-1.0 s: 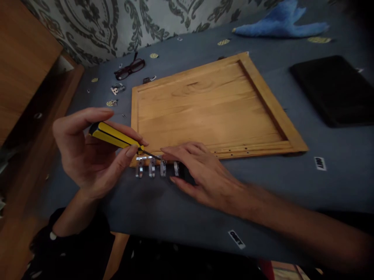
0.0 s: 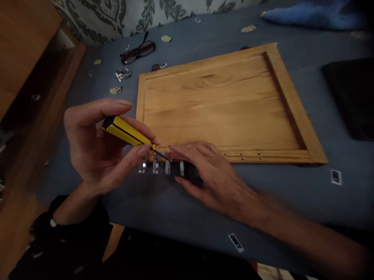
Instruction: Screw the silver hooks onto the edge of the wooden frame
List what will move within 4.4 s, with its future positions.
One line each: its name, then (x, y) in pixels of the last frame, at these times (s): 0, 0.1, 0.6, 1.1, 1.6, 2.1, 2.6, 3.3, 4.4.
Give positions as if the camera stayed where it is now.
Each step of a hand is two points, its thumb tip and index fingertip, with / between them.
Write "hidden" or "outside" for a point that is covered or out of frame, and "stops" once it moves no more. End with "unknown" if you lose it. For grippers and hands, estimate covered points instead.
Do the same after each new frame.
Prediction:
yellow and black screwdriver: (134, 137) (136, 139) (137, 141) (141, 141) (142, 142) (142, 146) (139, 147) (138, 161) (134, 146)
left hand: (155, 157)/(124, 112) (155, 154)/(126, 110) (155, 152)/(136, 114) unknown
right hand: (180, 173)/(169, 149) (181, 173)/(168, 150) (179, 174)/(168, 152) (178, 175)/(167, 152) (178, 176)/(168, 153) (178, 175)/(167, 153) (176, 177)/(165, 153) (163, 174)/(162, 148) (166, 177)/(163, 152)

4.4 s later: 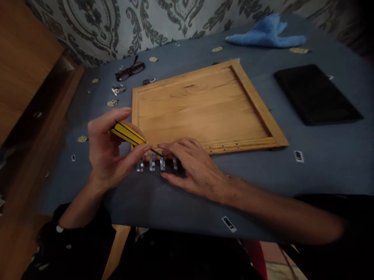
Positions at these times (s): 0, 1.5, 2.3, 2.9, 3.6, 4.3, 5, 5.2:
left hand: (154, 150)/(130, 116) (157, 158)/(137, 118) (161, 153)/(139, 112) (159, 150)/(140, 108) (154, 147)/(139, 117) (161, 152)/(140, 118) (158, 149)/(138, 120) (158, 147)/(142, 120)
right hand: (162, 172)/(158, 150) (166, 171)/(158, 151) (167, 170)/(159, 152) (167, 170)/(158, 152) (167, 170)/(158, 152) (169, 170)/(158, 152) stops

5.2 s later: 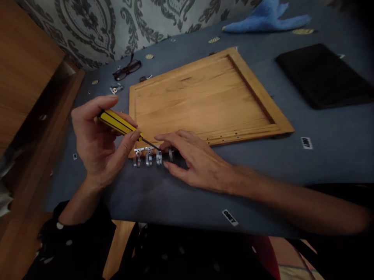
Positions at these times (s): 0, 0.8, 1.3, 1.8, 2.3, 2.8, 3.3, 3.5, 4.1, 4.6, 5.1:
yellow and black screwdriver: (124, 127) (127, 129) (125, 130) (124, 126) (125, 125) (117, 125) (125, 128) (128, 133) (124, 131) (116, 127) (123, 130)
left hand: (148, 136)/(123, 102) (149, 143)/(126, 107) (146, 139)/(125, 99) (148, 140)/(124, 100) (148, 143)/(124, 97) (139, 136)/(110, 97) (146, 139)/(127, 101) (151, 149)/(126, 109) (146, 136)/(121, 101) (142, 134)/(109, 99) (145, 139)/(120, 102)
right hand: (167, 162)/(155, 141) (167, 161)/(154, 141) (167, 161)/(154, 142) (167, 161)/(155, 140) (168, 160)/(155, 140) (168, 159)/(155, 138) (169, 159)/(156, 139) (169, 159)/(155, 139) (169, 159)/(156, 138) (170, 156)/(157, 134) (170, 156)/(158, 135)

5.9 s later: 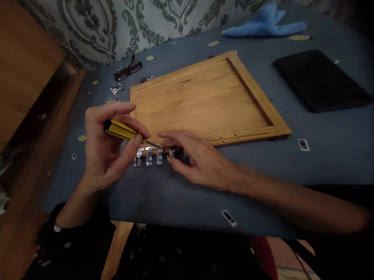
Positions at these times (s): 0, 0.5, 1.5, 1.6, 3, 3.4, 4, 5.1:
yellow and black screwdriver: (126, 133) (132, 133) (130, 129) (119, 124) (139, 130) (138, 126) (134, 125) (116, 127)
left hand: (148, 143)/(133, 109) (125, 114)/(139, 134) (127, 78)/(118, 123) (117, 75)/(112, 119) (136, 66)/(128, 128) (140, 67)/(127, 122) (122, 71)/(138, 125) unknown

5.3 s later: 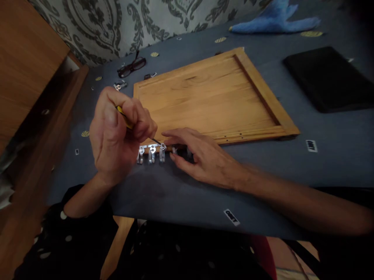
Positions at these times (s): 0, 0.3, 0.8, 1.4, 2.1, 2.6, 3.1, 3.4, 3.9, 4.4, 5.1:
yellow and black screwdriver: (130, 124) (134, 125) (137, 125) (124, 123) (131, 127) (134, 128) (137, 126) (140, 121) (139, 120) (143, 116) (141, 116)
left hand: (112, 96)/(138, 124) (118, 100)/(141, 129) (132, 103)/(144, 129) (101, 89)/(129, 123) (133, 100)/(137, 129) (138, 99)/(142, 127) (130, 114)/(115, 106) (151, 120)/(133, 94) (155, 128)/(132, 95) (158, 118)/(146, 88) (159, 126)/(147, 89)

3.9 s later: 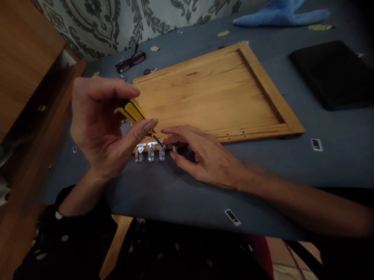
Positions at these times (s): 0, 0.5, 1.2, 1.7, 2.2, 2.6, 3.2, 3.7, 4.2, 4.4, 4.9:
left hand: (155, 125)/(129, 88) (158, 114)/(144, 80) (159, 123)/(145, 80) (159, 123)/(146, 79) (152, 121)/(158, 78) (154, 121)/(152, 79) (162, 133)/(150, 78) (153, 121)/(157, 81) (163, 148)/(161, 87) (162, 135)/(154, 81) (158, 127)/(150, 80)

